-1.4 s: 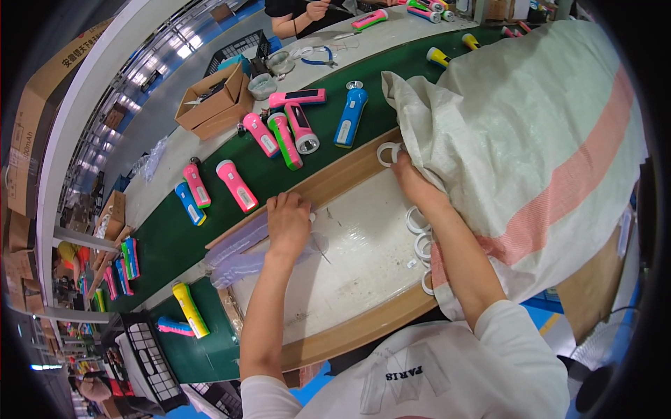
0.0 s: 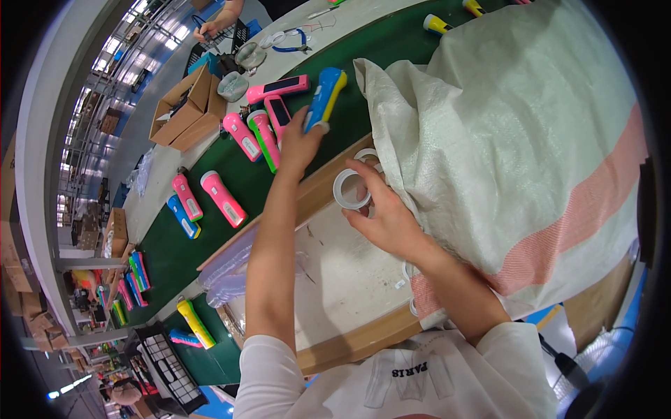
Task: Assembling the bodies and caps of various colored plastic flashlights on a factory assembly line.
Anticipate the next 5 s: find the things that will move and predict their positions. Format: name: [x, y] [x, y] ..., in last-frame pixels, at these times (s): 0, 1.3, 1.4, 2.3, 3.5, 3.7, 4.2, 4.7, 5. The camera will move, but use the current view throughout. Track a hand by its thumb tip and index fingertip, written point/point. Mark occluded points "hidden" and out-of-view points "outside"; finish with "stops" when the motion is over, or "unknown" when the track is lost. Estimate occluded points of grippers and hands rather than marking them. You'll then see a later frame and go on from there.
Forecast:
blue and yellow flashlight: [324, 101] [265, 305] [267, 307] [312, 338] [313, 338] [329, 344] [325, 348] [327, 344] [331, 359]
white ring cap: [353, 189] [323, 240] [323, 242] [338, 311] [331, 296] [337, 299] [333, 323] [327, 310] [330, 332]
left hand: [323, 126]/[308, 108] [261, 340]/[250, 301] [262, 341]/[248, 301] [304, 338]/[293, 331] [290, 342]/[319, 318] [323, 350]/[339, 328] [348, 359]/[333, 334] [348, 358]/[339, 332] [343, 370]/[339, 346]
right hand: [348, 214]/[349, 163] [334, 262]/[320, 220] [336, 264]/[319, 223] [308, 306]/[307, 303] [339, 302]/[317, 273] [336, 297]/[323, 277] [324, 338]/[337, 318] [317, 318]/[318, 296] [332, 344]/[336, 321]

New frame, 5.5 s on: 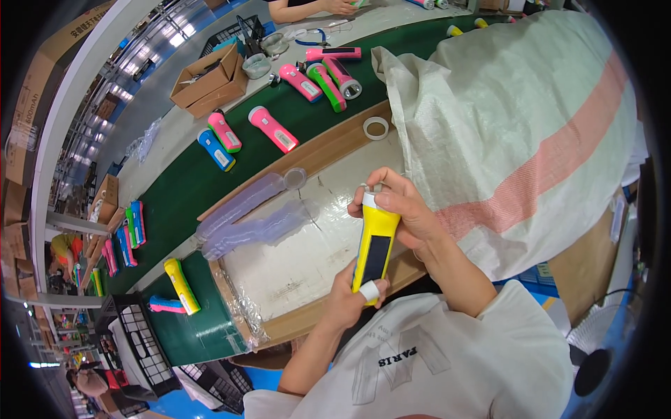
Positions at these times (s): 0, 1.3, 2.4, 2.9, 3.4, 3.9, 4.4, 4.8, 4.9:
blue and yellow flashlight: [375, 247] [339, 214] [372, 272] [378, 239] [359, 214] [185, 185] [199, 179] stops
pink and blue solar flashlight: [334, 53] [334, 53] [334, 53] [334, 53] [334, 53] [334, 53] [350, 42] [351, 34] [328, 21]
white ring cap: [381, 199] [339, 174] [388, 212] [394, 182] [375, 168] [181, 175] [189, 162] stops
left hand: [384, 282]/[377, 259] [360, 254]/[353, 229] [351, 315]/[401, 283] [361, 253]/[385, 244] [360, 230]/[351, 212] [212, 186]/[199, 168] [329, 150]/[320, 121] [324, 148]/[319, 126] [321, 148]/[316, 128]
right hand: [380, 198]/[375, 186] [333, 181]/[326, 170] [420, 215]/[398, 206] [417, 172]/[395, 172] [398, 175]/[389, 163] [343, 82]/[350, 63] [378, 51]/[375, 34] [364, 48]/[369, 40] [332, 44]/[346, 43]

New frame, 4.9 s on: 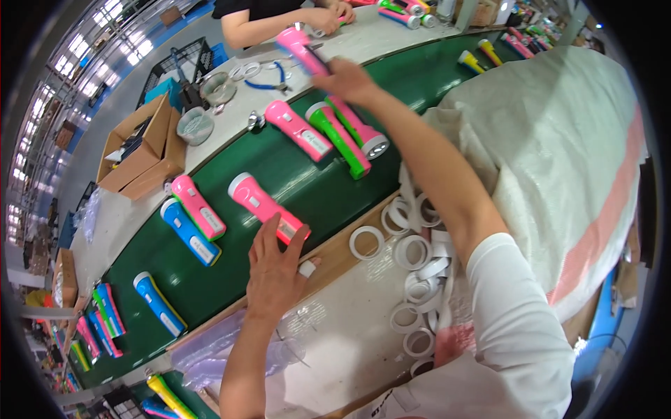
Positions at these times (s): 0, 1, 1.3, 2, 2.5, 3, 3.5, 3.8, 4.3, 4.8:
pink and blue solar flashlight: [305, 54] [292, 69] [233, 183] [306, 336] stops
pink and blue solar flashlight: [298, 130] [324, 77] [280, 168] [338, 307] stops
white ring cap: [366, 243] [366, 243] [366, 243] [366, 243] [366, 243] [366, 243] [365, 245] [363, 262] [318, 327] [318, 331]
left hand: [311, 260]/[300, 233] [295, 267]/[305, 228] [290, 245]/[270, 217] [297, 258]/[293, 252] [300, 259]/[297, 250] [295, 268]/[294, 253] [245, 253]/[241, 232] [251, 321]/[255, 305] [265, 337]/[267, 324] [258, 344]/[259, 336]
right hand: [307, 86]/[324, 81] [287, 88]/[308, 87] [262, 222]/[282, 192] [546, 303]/[587, 256] unknown

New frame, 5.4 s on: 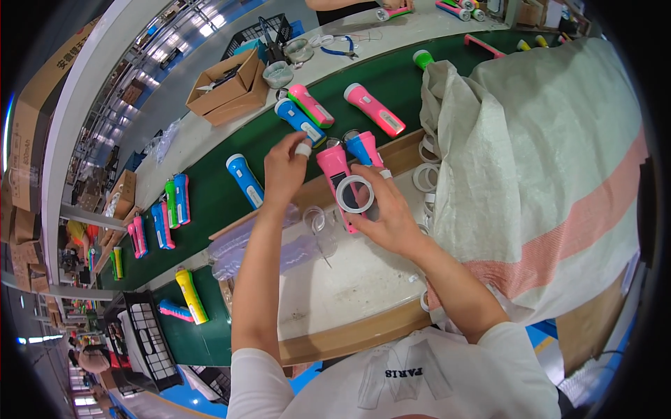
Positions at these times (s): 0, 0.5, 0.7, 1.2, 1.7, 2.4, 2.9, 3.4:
pink and green flashlight: [310, 106] [313, 103] [298, 110] [294, 209] [277, 234] [310, 296] [335, 391] [367, 294]
white ring cap: [354, 194] [371, 180] [374, 172] [371, 172] [355, 210] [371, 247] [389, 399] [404, 254]
left hand: [307, 145]/[306, 137] [325, 119]/[304, 119] [293, 125]/[284, 127] [263, 237]/[267, 218] [253, 260]/[246, 234] [289, 325]/[283, 293] [330, 384]/[343, 353] [325, 320]/[340, 294]
right hand: [352, 219]/[355, 169] [367, 198]/[377, 151] [372, 193]/[384, 145] [368, 196]/[386, 138] [360, 236]/[353, 191] [377, 290]/[344, 240] outside/[369, 385] [392, 261]/[373, 260]

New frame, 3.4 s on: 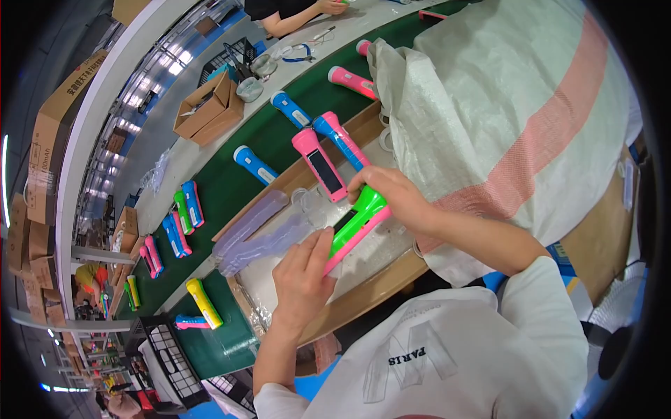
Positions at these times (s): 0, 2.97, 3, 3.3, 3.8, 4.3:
pink and green flashlight: [354, 227] [362, 282] [364, 285] [331, 275] [228, 194] [228, 194]
white ring cap: [380, 191] [357, 238] [361, 240] [333, 231] [222, 167] [222, 167]
white ring cap: [392, 205] [392, 205] [392, 205] [392, 205] [392, 205] [380, 220]
left hand: [327, 269]/[332, 234] [373, 308]/[367, 281] [380, 312]/[373, 285] [364, 291]/[343, 278] [287, 230]/[283, 209] [279, 250]/[287, 234]
right hand: [364, 185]/[351, 196] [357, 236]/[343, 222] [354, 240]/[342, 224] [322, 230]/[323, 211] [379, 191]/[392, 172] [381, 233]/[383, 226]

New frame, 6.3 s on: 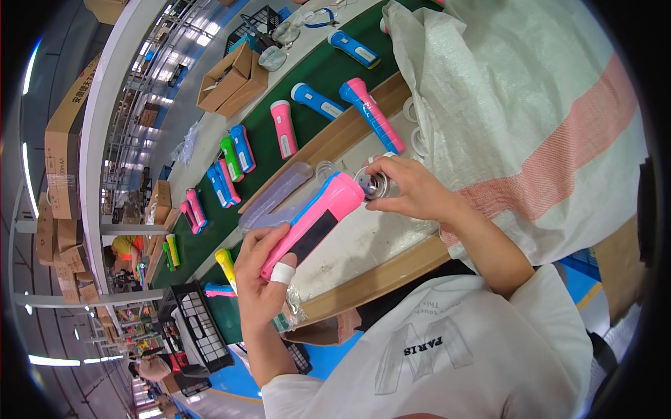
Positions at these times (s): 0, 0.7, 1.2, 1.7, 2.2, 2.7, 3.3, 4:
pink and blue solar flashlight: [312, 223] [355, 287] [370, 231] [320, 334] [336, 258] [344, 296] [336, 269] [250, 112]
white ring cap: [376, 183] [415, 282] [400, 199] [372, 208] [344, 218] [333, 256] [338, 222] [237, 128]
white ring cap: hidden [421, 144] [421, 144] [421, 144] [421, 144] [421, 144] [421, 144] [402, 178]
left hand: [296, 261]/[288, 229] [344, 296]/[342, 257] [354, 266]/[352, 232] [338, 351]/[351, 309] [327, 277]/[332, 251] [382, 324]/[381, 281] [358, 292]/[360, 256] [309, 193]/[302, 174]
right hand: [372, 207]/[371, 175] [388, 276]/[379, 236] [385, 188]/[371, 198] [371, 383]/[360, 355] [348, 187]/[336, 198] [341, 243]/[341, 232] [362, 191]/[358, 185] [394, 180]/[396, 155]

